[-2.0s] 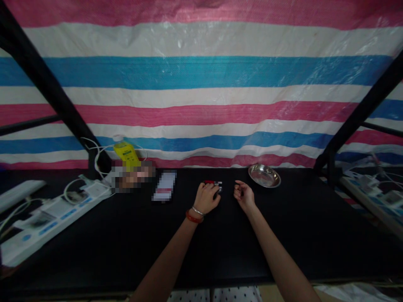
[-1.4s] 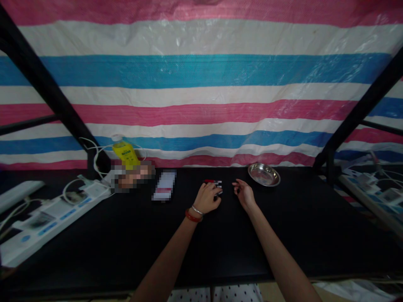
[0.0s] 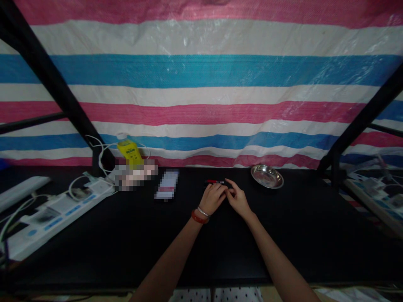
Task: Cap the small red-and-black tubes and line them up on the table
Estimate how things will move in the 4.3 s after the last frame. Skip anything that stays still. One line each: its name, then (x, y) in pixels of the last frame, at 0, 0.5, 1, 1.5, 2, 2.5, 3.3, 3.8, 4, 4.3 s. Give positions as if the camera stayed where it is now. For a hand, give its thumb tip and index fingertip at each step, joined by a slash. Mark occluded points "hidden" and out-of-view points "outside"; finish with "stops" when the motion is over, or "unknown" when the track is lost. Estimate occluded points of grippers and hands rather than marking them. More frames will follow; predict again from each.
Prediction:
left hand: (225, 194)/(228, 191) (225, 194)/(230, 191) (224, 194)/(228, 193) (226, 191)/(224, 192) (226, 195)/(220, 195) (225, 199)/(223, 196) (222, 197)/(225, 194) (213, 189)/(212, 186) stops
right hand: (225, 190)/(225, 180) (226, 191)/(223, 182) (225, 190)/(228, 194) (231, 186)/(230, 190) (231, 189)/(233, 189) (232, 189)/(233, 189) (232, 189)/(233, 187) (224, 192)/(225, 189) (221, 195)/(222, 192) (221, 196)/(221, 193)

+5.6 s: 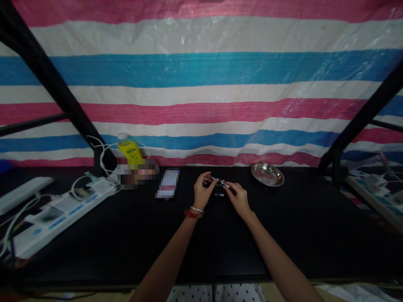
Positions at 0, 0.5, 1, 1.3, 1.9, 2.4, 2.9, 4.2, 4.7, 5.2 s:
left hand: (217, 180)/(212, 173) (218, 183)/(216, 172) (216, 187)/(221, 184) (211, 185)/(214, 183) (212, 188)/(215, 187) (211, 189)/(214, 188) (212, 189)/(215, 188) (219, 188)/(218, 189) (225, 195)/(220, 189) (224, 195)/(220, 189)
right hand: (225, 188)/(223, 183) (226, 187)/(224, 184) (225, 188)/(223, 184) (233, 183)/(234, 184) (230, 186)/(232, 186) (219, 204)/(225, 181) (228, 190)/(228, 183) (234, 186)/(232, 185) (234, 187)/(229, 182) (236, 183)/(232, 180)

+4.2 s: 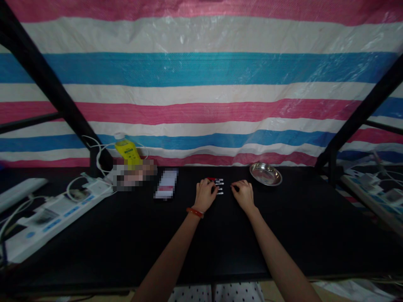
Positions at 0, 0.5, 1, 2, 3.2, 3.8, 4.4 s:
left hand: (218, 188)/(217, 189) (224, 195)/(219, 189) (223, 195)/(219, 189) (209, 181)/(207, 180) (214, 182)/(215, 174) stops
right hand: (233, 186)/(231, 185) (232, 187)/(228, 182) (235, 183)/(231, 180) (225, 189)/(221, 182) (226, 186)/(224, 183) stops

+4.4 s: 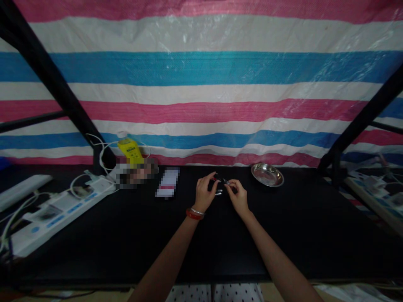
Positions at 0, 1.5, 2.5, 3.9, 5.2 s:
black pen: (220, 180) (219, 181) (214, 182) (212, 184) (210, 188)
left hand: (217, 182)/(216, 173) (213, 182)/(216, 170) (205, 183)/(208, 180) (210, 186)/(212, 183) (216, 183)/(214, 178)
right hand: (227, 185)/(228, 184) (225, 186)/(223, 183) (226, 190)/(217, 184) (235, 188)/(229, 183) (232, 186)/(232, 181)

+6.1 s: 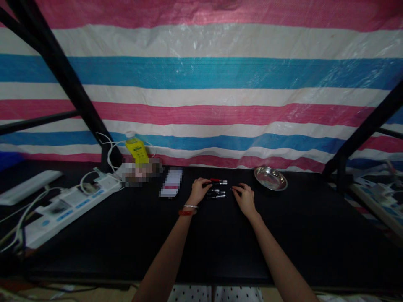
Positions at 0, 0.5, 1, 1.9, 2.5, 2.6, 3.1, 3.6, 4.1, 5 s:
left hand: (211, 185)/(212, 182) (212, 182)/(212, 182) (215, 181)/(214, 180) (224, 184)/(221, 174) (218, 184)/(223, 180) (217, 184)/(222, 180) (214, 182)/(218, 179) (207, 184)/(209, 180) (207, 186)/(209, 183) (225, 196)/(217, 186)
right hand: (234, 190)/(232, 187) (233, 188)/(232, 186) (230, 188)/(233, 177) (230, 189)/(229, 187) (230, 189)/(226, 183) (230, 189)/(226, 183) (230, 189)/(226, 185) (237, 186)/(233, 183) (232, 190)/(230, 186) (233, 188)/(231, 182)

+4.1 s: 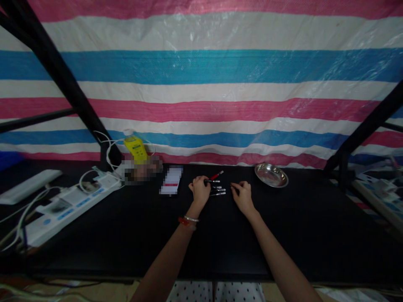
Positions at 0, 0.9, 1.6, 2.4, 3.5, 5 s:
red pen: (215, 176) (219, 175) (219, 175) (225, 178) (223, 181) (210, 178)
left hand: (207, 183)/(209, 180) (225, 193)/(218, 183) (220, 184)/(214, 180) (218, 182)/(215, 173) (220, 182)/(216, 170) (207, 181)/(210, 174)
right hand: (233, 187)/(231, 183) (233, 185)/(231, 179) (230, 177)/(222, 168) (227, 180)/(224, 178) (224, 178)/(224, 184) (237, 177)/(236, 173)

